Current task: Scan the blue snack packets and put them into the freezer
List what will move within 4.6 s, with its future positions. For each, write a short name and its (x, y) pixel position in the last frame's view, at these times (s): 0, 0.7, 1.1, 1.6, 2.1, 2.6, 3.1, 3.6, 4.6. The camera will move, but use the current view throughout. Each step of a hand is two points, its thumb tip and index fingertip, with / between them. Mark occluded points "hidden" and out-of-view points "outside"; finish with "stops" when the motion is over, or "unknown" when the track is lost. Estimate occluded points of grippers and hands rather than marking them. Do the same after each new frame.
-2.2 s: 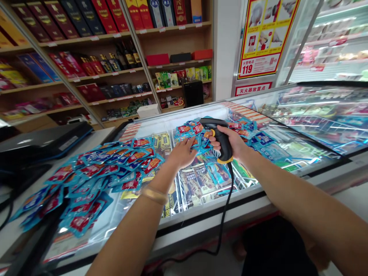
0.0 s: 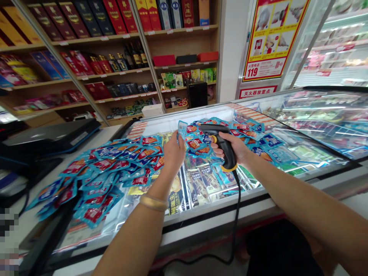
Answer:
black and yellow barcode scanner: (223, 143) (168, 158) (206, 140) (225, 137) (222, 140) (220, 142) (218, 146) (218, 147) (173, 157)
blue snack packet: (182, 130) (107, 153) hidden hidden hidden hidden hidden hidden hidden
blue snack packet: hidden hidden hidden (200, 149) (182, 141) (180, 138) (187, 142) (187, 142) (102, 154)
left hand: (179, 136)/(179, 132) (119, 152)/(119, 146) (170, 144)/(169, 135) (198, 151)/(195, 141) (184, 140)/(181, 141) (188, 141)/(180, 139) (189, 143)/(187, 144) (189, 144)/(187, 144) (111, 150)/(112, 144)
right hand: (216, 134)/(215, 140) (160, 148)/(160, 156) (199, 131)/(197, 137) (218, 128)/(216, 133) (215, 131)/(213, 136) (214, 133)/(212, 139) (210, 137)/(208, 145) (210, 138)/(209, 146) (165, 147)/(165, 154)

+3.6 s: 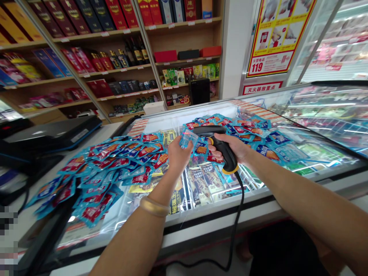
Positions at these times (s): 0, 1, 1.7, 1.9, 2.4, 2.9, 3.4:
black and yellow barcode scanner: (221, 144) (173, 155) (230, 135) (228, 136) (224, 142) (224, 145) (212, 143)
blue snack packet: (188, 140) (101, 151) hidden hidden hidden hidden hidden
blue snack packet: hidden hidden (202, 151) (199, 152) (192, 142) (192, 143) (171, 131)
left hand: (191, 141)/(189, 141) (110, 147)/(112, 141) (203, 157)/(204, 142) (197, 157)/(200, 146) (191, 142)/(192, 146) (193, 143)/(192, 147) (171, 135)/(173, 134)
right hand: (212, 135)/(212, 144) (165, 144)/(165, 152) (223, 126)/(221, 132) (221, 126)/(219, 133) (216, 133)/(215, 140) (214, 136)/(213, 144) (205, 134)/(203, 141)

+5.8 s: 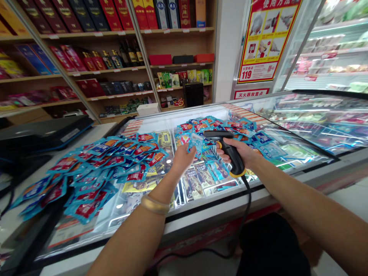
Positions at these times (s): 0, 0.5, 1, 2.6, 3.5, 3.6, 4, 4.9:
black and yellow barcode scanner: (229, 149) (221, 149) (178, 154) (226, 135) (226, 137) (223, 138) (195, 160) (256, 151)
blue snack packet: (196, 143) (185, 140) (135, 169) (162, 172) stops
blue snack packet: hidden hidden hidden (194, 134) (195, 132) (189, 133) (138, 172) (135, 186)
left hand: (196, 148)/(194, 152) (184, 142)/(182, 135) (143, 163)/(142, 152) (191, 136)/(192, 140) (192, 136)/(196, 134) (184, 136)/(187, 131) (135, 175)/(146, 159) (212, 149)/(210, 136)
right hand: (222, 140)/(221, 148) (215, 140)/(213, 147) (171, 145)/(170, 152) (221, 127)/(219, 133) (220, 129)/(219, 135) (218, 131)/(216, 136) (188, 150)/(187, 158) (249, 140)/(247, 145)

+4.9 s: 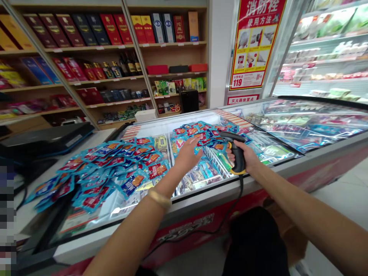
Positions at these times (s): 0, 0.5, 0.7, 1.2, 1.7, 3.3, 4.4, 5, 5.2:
black and yellow barcode scanner: (236, 150) (235, 150) (235, 151) (234, 152) (229, 155) (205, 162) (224, 153) (221, 155) (221, 157)
blue snack packet: hidden (202, 140) (200, 142) (200, 137) (198, 138) (126, 179) stops
blue snack packet: hidden hidden hidden hidden hidden hidden (204, 147) (197, 146) (195, 145)
left hand: (200, 150)/(199, 139) (203, 146)/(200, 138) (200, 148)/(200, 142) (197, 141)/(198, 140) (198, 142)/(197, 137) (153, 170)/(153, 159) (199, 150)/(199, 153) unknown
right hand: (230, 141)/(229, 146) (230, 141)/(229, 145) (229, 142)/(229, 147) (229, 143)/(226, 148) (223, 146)/(221, 152) (199, 152)/(199, 159) (220, 143)/(219, 149) (216, 148)/(215, 152) (216, 148)/(215, 152)

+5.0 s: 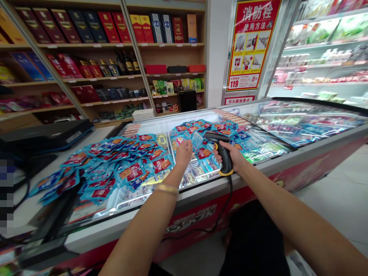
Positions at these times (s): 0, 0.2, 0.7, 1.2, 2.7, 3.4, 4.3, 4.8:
black and yellow barcode scanner: (223, 150) (222, 151) (221, 150) (198, 163) (223, 155) (210, 160) (209, 162) (184, 165)
blue snack packet: (199, 142) (196, 141) (196, 140) (133, 170) hidden hidden hidden hidden
blue snack packet: hidden hidden hidden hidden (192, 147) (182, 149) (183, 150) (125, 172)
right hand: (218, 142)/(217, 146) (217, 143)/(216, 147) (217, 142)/(215, 148) (191, 152)/(191, 158) (218, 145)/(216, 150) (204, 149)/(203, 156) (201, 151)/(202, 158) (176, 155)/(176, 161)

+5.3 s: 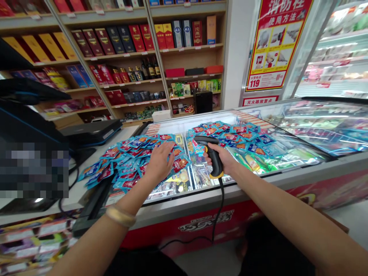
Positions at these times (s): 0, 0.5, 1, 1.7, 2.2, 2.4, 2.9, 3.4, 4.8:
black and yellow barcode scanner: (212, 153) (234, 132) (234, 135) (252, 149) (250, 154) (240, 158) (232, 163) (224, 169) (184, 175)
blue snack packet: hidden hidden hidden (212, 167) (212, 167) (210, 167) (197, 165) (185, 158) (143, 169)
bunch of blue snack packets: (208, 130) (208, 130) (213, 138) (231, 148) (230, 147) (230, 147) hidden hidden hidden
left hand: (173, 153)/(175, 145) (204, 122)/(202, 119) (213, 129)/(211, 128) (220, 147)/(214, 141) (212, 151)/(207, 146) (215, 176)/(213, 160) (197, 164)/(194, 157) (182, 154)/(189, 162) (149, 168)/(136, 159)
right hand: (206, 145)/(207, 151) (230, 125)/(229, 129) (229, 127)/(229, 132) (245, 139)/(246, 145) (242, 144)/(242, 151) (234, 148)/(233, 154) (225, 152)/(225, 158) (215, 159)/(215, 166) (178, 163)/(177, 171)

